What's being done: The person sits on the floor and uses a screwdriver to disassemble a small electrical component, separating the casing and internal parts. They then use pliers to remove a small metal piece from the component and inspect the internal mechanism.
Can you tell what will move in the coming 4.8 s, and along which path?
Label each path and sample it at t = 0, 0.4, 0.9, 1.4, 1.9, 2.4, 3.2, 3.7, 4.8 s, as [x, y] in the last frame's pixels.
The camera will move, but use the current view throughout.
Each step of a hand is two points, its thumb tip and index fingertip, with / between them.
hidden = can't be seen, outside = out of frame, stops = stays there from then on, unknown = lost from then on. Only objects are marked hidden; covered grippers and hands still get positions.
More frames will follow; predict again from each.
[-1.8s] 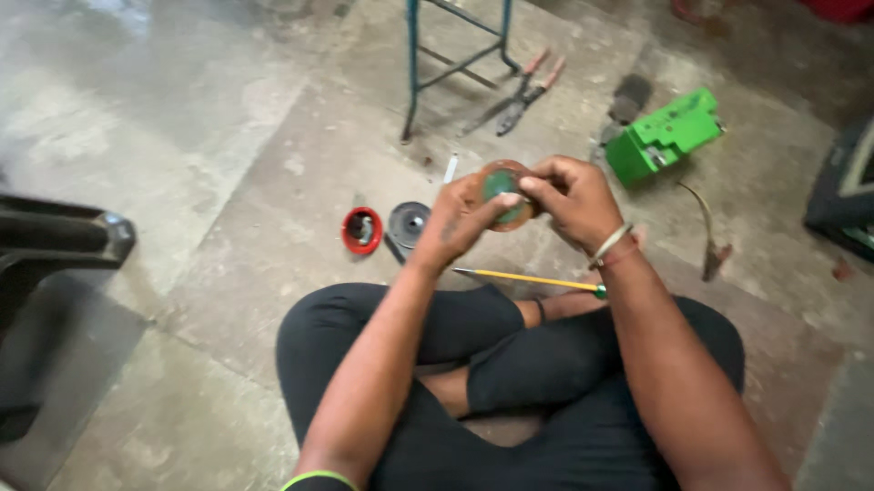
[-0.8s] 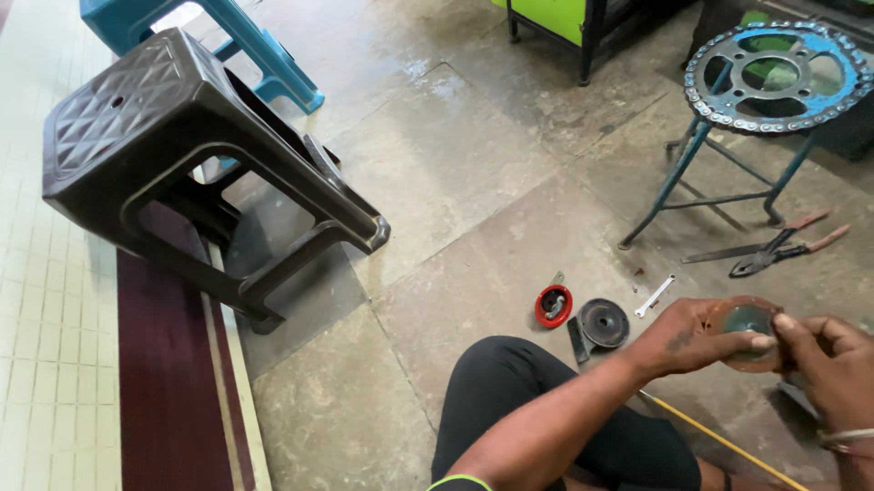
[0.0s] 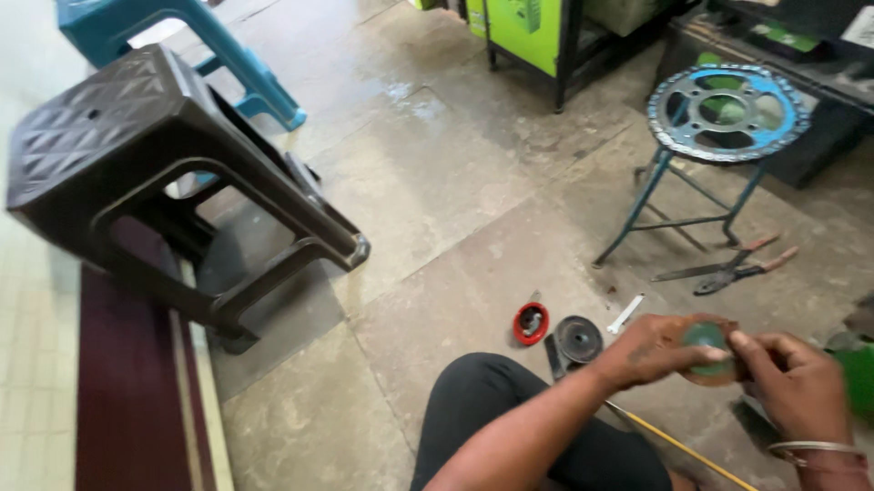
round brown-rimmed metal diaphragm disc: [709, 351] [718, 351] [705, 354] [714, 361] [692, 339] [688, 328] [691, 335] [734, 350] [714, 348]
small brown piece of sandpaper: hidden hidden [711, 321] [731, 332] [750, 344] [768, 339] [722, 321] [772, 330] [734, 313]
left hand: [714, 354]/[719, 333] [728, 362]/[734, 351] [720, 361]/[728, 331] [720, 371]/[733, 353] [702, 348]/[706, 326] [698, 337]/[699, 312] [705, 345]/[705, 316] [738, 356]/[735, 334] [723, 362]/[734, 312]
right hand: [734, 337]/[734, 352] [757, 348]/[749, 354] [722, 332]/[739, 361] [738, 349]/[740, 369] [769, 345]/[755, 346] [793, 341]/[786, 331] [731, 340]/[745, 330] [759, 349]/[759, 348] [735, 333]/[741, 359]

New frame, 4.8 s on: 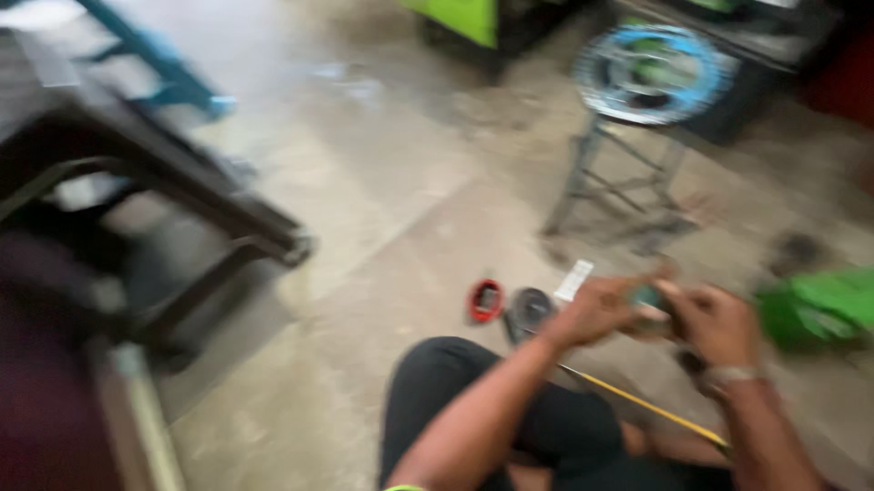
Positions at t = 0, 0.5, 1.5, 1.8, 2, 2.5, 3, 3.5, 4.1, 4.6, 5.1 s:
round brown-rimmed metal diaphragm disc: [649, 307] [634, 300] [637, 317] [638, 321] [635, 316] [621, 280] [645, 275] [629, 282] [617, 281] [576, 256] hidden
small brown piece of sandpaper: [665, 271] [662, 277] [657, 292] [651, 291] [647, 283] [656, 281] [695, 269] [692, 266] [630, 344] stops
left hand: [657, 319]/[664, 271] [648, 306]/[651, 282] [651, 325]/[635, 317] [650, 331]/[643, 318] [652, 327]/[650, 314] [613, 284]/[629, 270] [610, 296]/[651, 273] [610, 278]/[610, 239] [599, 274]/[606, 240] [564, 253]/[570, 231] [513, 240]/[526, 214]
right hand: [666, 290]/[674, 314] [662, 294]/[657, 293] [655, 305]/[670, 321] [646, 307]/[659, 323] [655, 303]/[663, 310] [660, 294]/[650, 293] [693, 285]/[682, 281] [687, 285]/[680, 281] [631, 350]/[642, 354] [631, 353]/[645, 358] [635, 354]/[645, 349]

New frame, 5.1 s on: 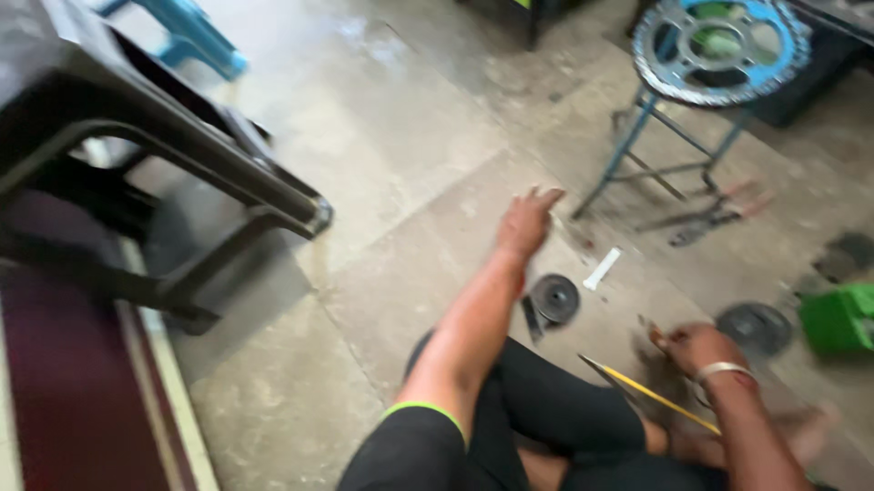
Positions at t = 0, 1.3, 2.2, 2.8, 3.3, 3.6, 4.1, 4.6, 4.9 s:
round brown-rimmed metal diaphragm disc: hidden [637, 294] [618, 302] [616, 315] [621, 307] [625, 303] [628, 317] hidden hidden
small brown piece of sandpaper: [657, 336] [652, 295] [641, 304] [633, 310] [671, 297] [629, 310] hidden hidden hidden
left hand: [542, 217]/[558, 191] [624, 290]/[641, 276] [615, 284]/[632, 288] [625, 285]/[632, 300] [653, 286]/[664, 276] [626, 254]/[660, 283] [645, 253]/[676, 265] [647, 272]/[672, 262] [633, 263]/[652, 241]
right hand: [659, 345]/[670, 341] [663, 291]/[657, 280] [625, 315]/[622, 301] [628, 314]/[632, 303] [673, 300]/[674, 298] [639, 313]/[637, 303] [638, 318]/[645, 304] [637, 324]/[646, 317] [646, 328]/[656, 320]

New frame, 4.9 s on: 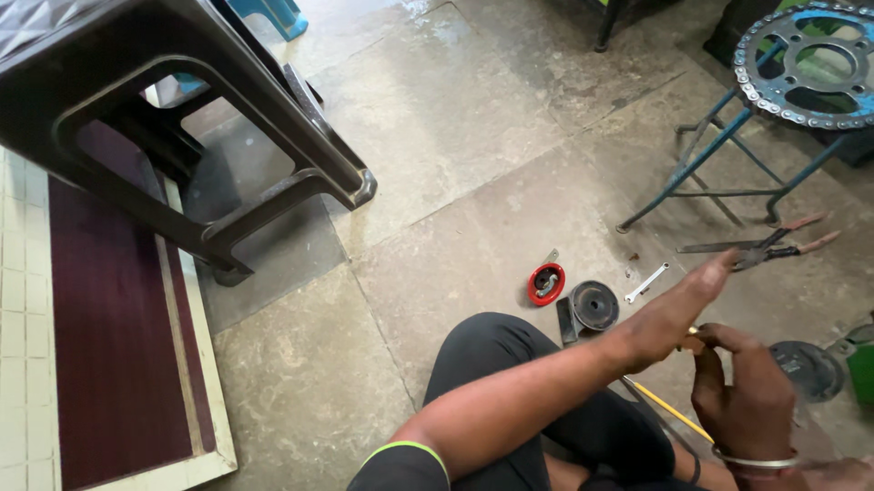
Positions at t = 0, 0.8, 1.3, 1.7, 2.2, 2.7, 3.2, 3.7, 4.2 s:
round brown-rimmed metal diaphragm disc: hidden [689, 336] [698, 335] [704, 335] [712, 334] [701, 315] [689, 295] [701, 301] hidden
small brown piece of sandpaper: hidden hidden hidden hidden hidden hidden [774, 331] [738, 330] hidden
left hand: [710, 272]/[727, 256] [709, 286]/[726, 263] [737, 313]/[735, 256] [741, 341]/[747, 278] [726, 277]/[757, 313] [753, 309]/[758, 321] [680, 257]/[733, 262] [695, 266]/[734, 268] [723, 290]/[740, 291]
right hand: [705, 345]/[717, 338] [709, 341]/[718, 326] [714, 341]/[727, 323] [712, 345]/[728, 327] [726, 336]/[742, 327] [726, 341]/[746, 330] [764, 336]/[778, 322] [739, 331]/[757, 312] [713, 343]/[726, 330]

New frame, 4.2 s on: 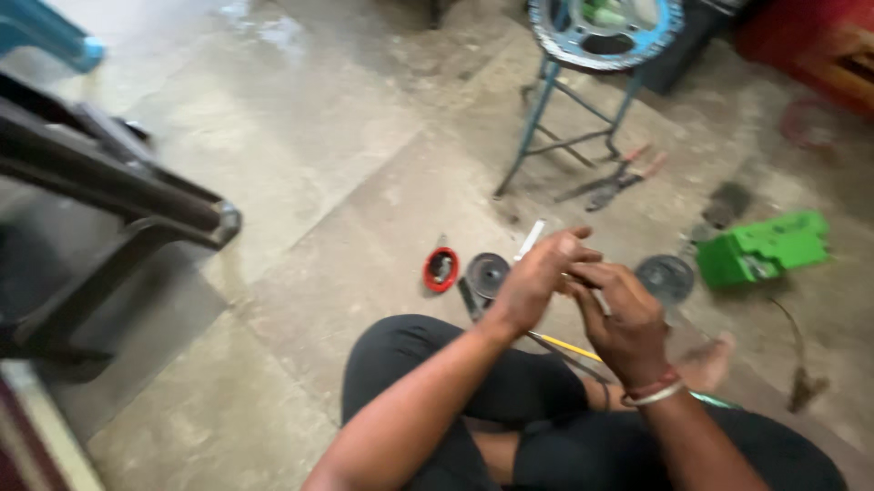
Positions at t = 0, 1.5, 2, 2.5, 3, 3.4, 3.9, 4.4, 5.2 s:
small brown piece of sandpaper: hidden [684, 274] [620, 325] [613, 337] [608, 332] [606, 332] [603, 333] [603, 344] [603, 344]
black horn cover with center hole: [486, 277] [486, 277] [486, 277] [508, 276] [509, 225] [447, 191] [441, 201] stops
red horn casing with internal mechanism: [440, 269] [440, 269] [440, 269] [440, 269] [440, 269] [440, 269] [437, 280] [548, 271] [500, 271]
left hand: [566, 240]/[587, 232] [461, 195]/[447, 177] [489, 273]/[490, 247] [501, 258]/[500, 255] [487, 216]/[489, 204] [430, 197]/[433, 187] [421, 277]/[415, 274] [522, 268]/[530, 250] [470, 250]/[458, 247]
right hand: [576, 287]/[581, 273] [682, 284]/[693, 280] [633, 334]/[636, 332] [626, 341]/[627, 331] [617, 340]/[620, 335] [615, 337]/[620, 330] [615, 336]/[616, 327] [576, 293]/[566, 266] [583, 297]/[584, 276]

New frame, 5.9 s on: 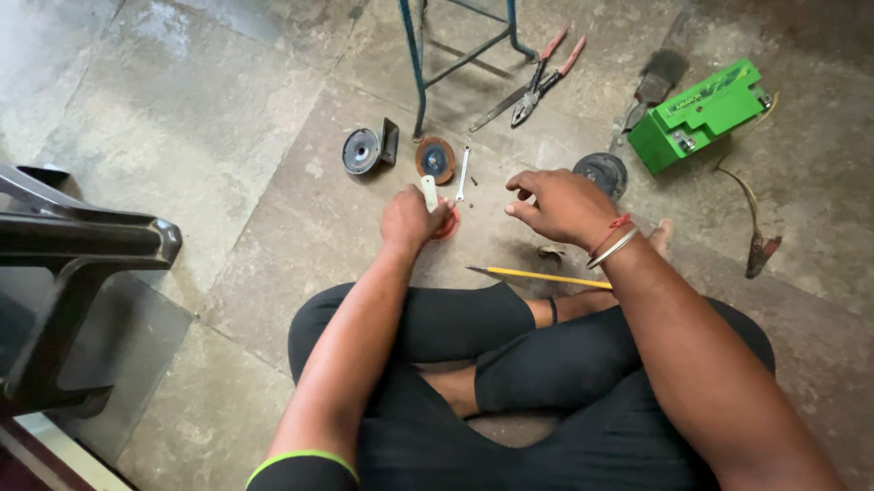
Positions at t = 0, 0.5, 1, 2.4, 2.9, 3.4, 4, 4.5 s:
red horn casing with internal mechanism: [441, 220] [382, 223] [163, 84] [404, 200] [422, 209] [415, 205] [410, 191] [394, 176]
left hand: [448, 206]/[420, 203] [395, 192]/[379, 194] [288, 188]/[299, 177] [423, 223]/[446, 221] [423, 228]/[450, 216] [432, 232]/[451, 222] [435, 231]/[452, 228] [420, 222]/[445, 217]
right hand: [510, 209]/[513, 189] [511, 211]/[515, 191] [529, 220]/[530, 192] [454, 243]/[446, 199] [475, 217]/[469, 196] [475, 214]/[468, 197] [479, 206]/[473, 190] [472, 211]/[466, 196]

